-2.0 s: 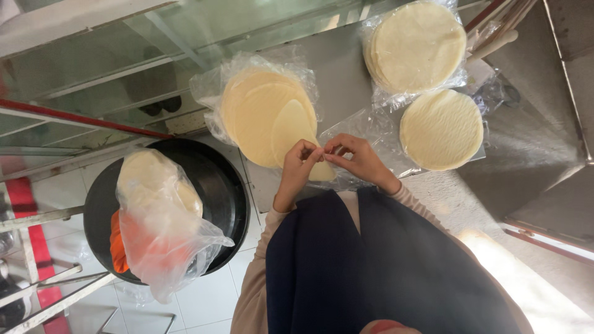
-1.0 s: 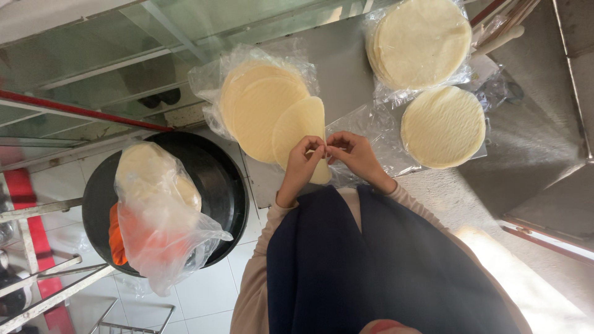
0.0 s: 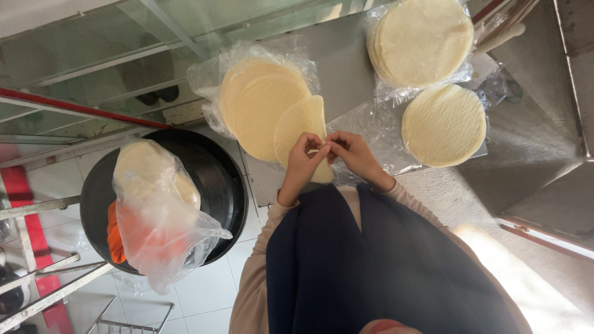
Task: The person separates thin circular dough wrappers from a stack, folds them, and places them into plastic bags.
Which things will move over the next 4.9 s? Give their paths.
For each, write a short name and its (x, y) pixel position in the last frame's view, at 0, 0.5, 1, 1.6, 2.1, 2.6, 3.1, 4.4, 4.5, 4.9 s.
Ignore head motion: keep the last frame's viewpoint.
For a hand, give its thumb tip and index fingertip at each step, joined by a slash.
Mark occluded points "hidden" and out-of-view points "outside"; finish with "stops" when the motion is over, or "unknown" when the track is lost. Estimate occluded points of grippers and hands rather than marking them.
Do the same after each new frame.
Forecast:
thin round dough wrapper: (301, 130) (299, 128) (299, 128) (288, 148) (250, 154) (307, 163) (316, 158) (333, 146) (340, 144) (342, 142)
thin round dough wrapper: hidden hidden hidden (377, 138) (491, 116) (455, 124) (453, 128) (469, 129) stops
left hand: (327, 147)/(320, 144) (315, 144)/(313, 136) (323, 143)/(322, 144) (245, 141)/(257, 125) (252, 145)/(265, 127) (287, 147)/(297, 135) (299, 142)/(308, 140) (333, 147)/(336, 145) (340, 152)/(343, 149) (332, 144)/(334, 147)
right hand: (330, 143)/(325, 144) (336, 135)/(331, 138) (325, 140)/(330, 142) (424, 118)/(410, 108) (446, 117)/(449, 116) (404, 128)/(411, 128) (462, 141)/(487, 135) (374, 147)/(371, 139) (356, 151)/(354, 147) (356, 140)/(355, 145)

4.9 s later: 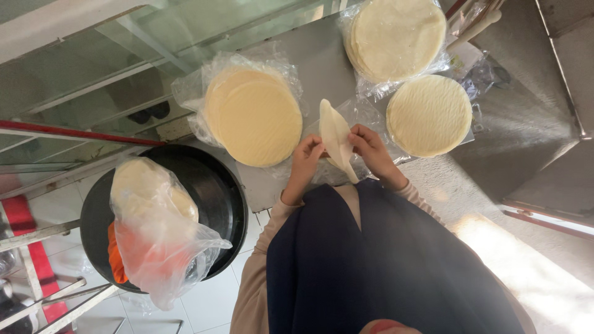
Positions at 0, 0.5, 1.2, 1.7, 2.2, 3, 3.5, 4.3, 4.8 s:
thin round dough wrapper: (333, 141) (320, 136) (303, 159) (299, 162) (227, 176) (259, 171) (308, 169) (388, 127) (424, 108)
thin round dough wrapper: hidden (337, 136) (319, 146) (315, 147) (429, 124) (431, 112) (434, 110) (434, 110) hidden
left hand: (324, 144)/(326, 146) (312, 143)/(318, 141) (269, 158)/(283, 138) (277, 164)/(288, 151) (215, 165)/(225, 145) (235, 163)/(250, 144) (306, 190)/(308, 188) (363, 109)/(362, 105) (393, 91)/(397, 78)
right hand: (347, 138)/(346, 143) (356, 131)/(344, 132) (366, 123)/(350, 124) (333, 133)/(324, 128) (446, 111)/(442, 104) (408, 126)/(407, 121) (368, 150)/(367, 125) (414, 119)/(414, 116) (451, 108)/(453, 108)

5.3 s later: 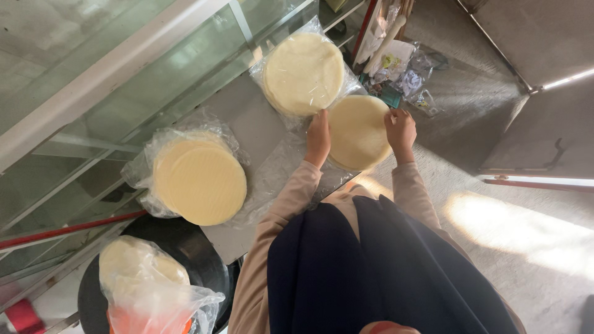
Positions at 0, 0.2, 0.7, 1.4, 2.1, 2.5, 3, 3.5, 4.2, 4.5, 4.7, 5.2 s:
thin round dough wrapper: (358, 132) (357, 132) (340, 164) stops
thin round dough wrapper: hidden (204, 185) (204, 185) (214, 183) (254, 170) (261, 169) (270, 169) (269, 168) (242, 183) (210, 189) stops
thin round dough wrapper: hidden hidden hidden hidden hidden hidden hidden (279, 172) (307, 158) (346, 143) (314, 169) (278, 174)
left hand: (327, 123)/(327, 111) (325, 125)/(325, 115) (228, 183)/(212, 180) (207, 215)/(206, 212) (267, 192)/(267, 189) (272, 193)/(268, 193) (266, 191)/(263, 193) (262, 187)/(266, 190) (204, 203)/(209, 206) (191, 209)/(183, 212) (242, 188)/(240, 182) (258, 180)/(256, 176)
right hand: (386, 116)/(390, 112) (384, 118)/(391, 109) (349, 135)/(348, 124) (260, 203)/(249, 195) (272, 194)/(266, 187) (276, 191)/(275, 190) (277, 185)/(277, 185) (294, 156)/(290, 159) (324, 129)/(311, 127) (342, 128)/(332, 118) (318, 152)/(307, 136) (304, 161)/(303, 148)

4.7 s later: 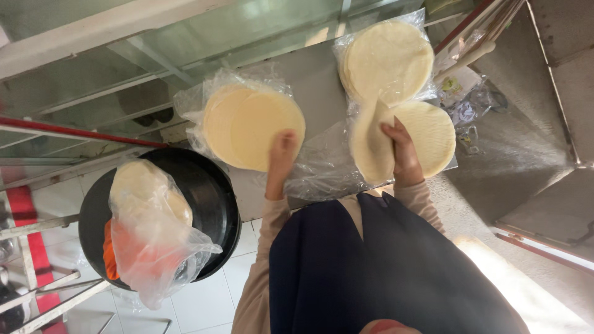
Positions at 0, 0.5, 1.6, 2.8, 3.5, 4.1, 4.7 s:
thin round dough wrapper: (373, 141) (328, 137) (336, 136) stops
left hand: (290, 137)/(289, 132) (306, 136)/(305, 132) (331, 147)/(332, 145) (334, 148)/(334, 148) (338, 148)/(339, 147) (337, 148)/(336, 148) (330, 145)/(329, 146)
right hand: (386, 124)/(378, 107) (358, 133)/(364, 120) (341, 147)/(338, 145) (344, 145)/(340, 144) (346, 146)/(343, 145) stops

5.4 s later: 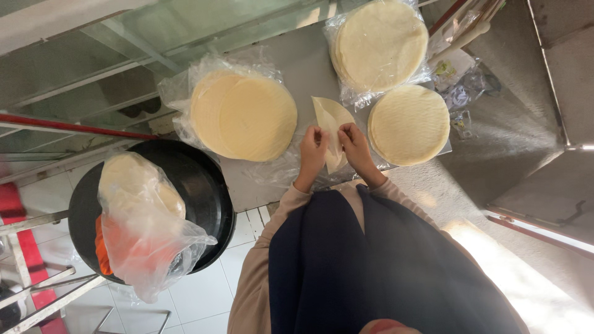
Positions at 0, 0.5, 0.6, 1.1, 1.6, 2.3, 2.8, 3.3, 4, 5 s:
thin round dough wrapper: (332, 130) (334, 122) (334, 120) (328, 128) (335, 136) (318, 132) (315, 131) (314, 132) (316, 131) (321, 133)
thin round dough wrapper: hidden hidden hidden (356, 121) (395, 121) (406, 127) (410, 125) (406, 127) stops
left hand: (327, 132)/(323, 133) (331, 133)/(330, 133) (331, 131)/(329, 135) (307, 130)/(314, 127) (303, 129)/(308, 128) (285, 126)/(287, 135) (283, 124)/(288, 132) (285, 124)/(290, 131) (290, 128)/(292, 136) (303, 121)/(306, 129)
right hand: (340, 130)/(338, 131) (336, 129)/(337, 127) (335, 129)/(336, 128) (379, 108)/(377, 109) (413, 116)/(415, 116) (444, 118)/(447, 118) (398, 152)/(402, 143) (398, 151)/(399, 150) (402, 96)/(403, 93) (381, 150)/(381, 149)

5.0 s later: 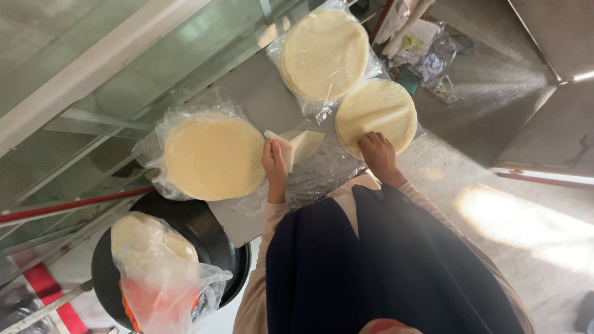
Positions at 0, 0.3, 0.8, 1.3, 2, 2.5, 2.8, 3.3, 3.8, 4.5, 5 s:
thin round dough wrapper: (225, 158) (225, 158) (225, 158) (225, 158) (225, 158) (225, 158) (225, 158) (225, 158) (223, 168) (230, 160) (269, 150)
thin round dough wrapper: (295, 148) (298, 147) (332, 135) (370, 119) (371, 118) (374, 117) (373, 119) (374, 124) stops
left hand: (275, 142)/(280, 147) (280, 141)/(286, 146) (341, 120)/(343, 122) (343, 127)/(337, 116) (347, 105)/(339, 100) (346, 109)/(339, 91) (344, 120)/(337, 95) (314, 139)/(304, 123) (211, 182)/(193, 186) (219, 172)/(217, 172) (281, 162)/(279, 157)
right hand: (360, 146)/(360, 146) (360, 154)/(360, 149) (380, 130)/(371, 122) (393, 120)/(397, 118) (400, 112)/(408, 102) (400, 125)/(414, 105) (400, 128)/(415, 103) (369, 131)/(376, 107) (323, 138)/(320, 122) (288, 169)/(280, 162) (289, 162)/(286, 155)

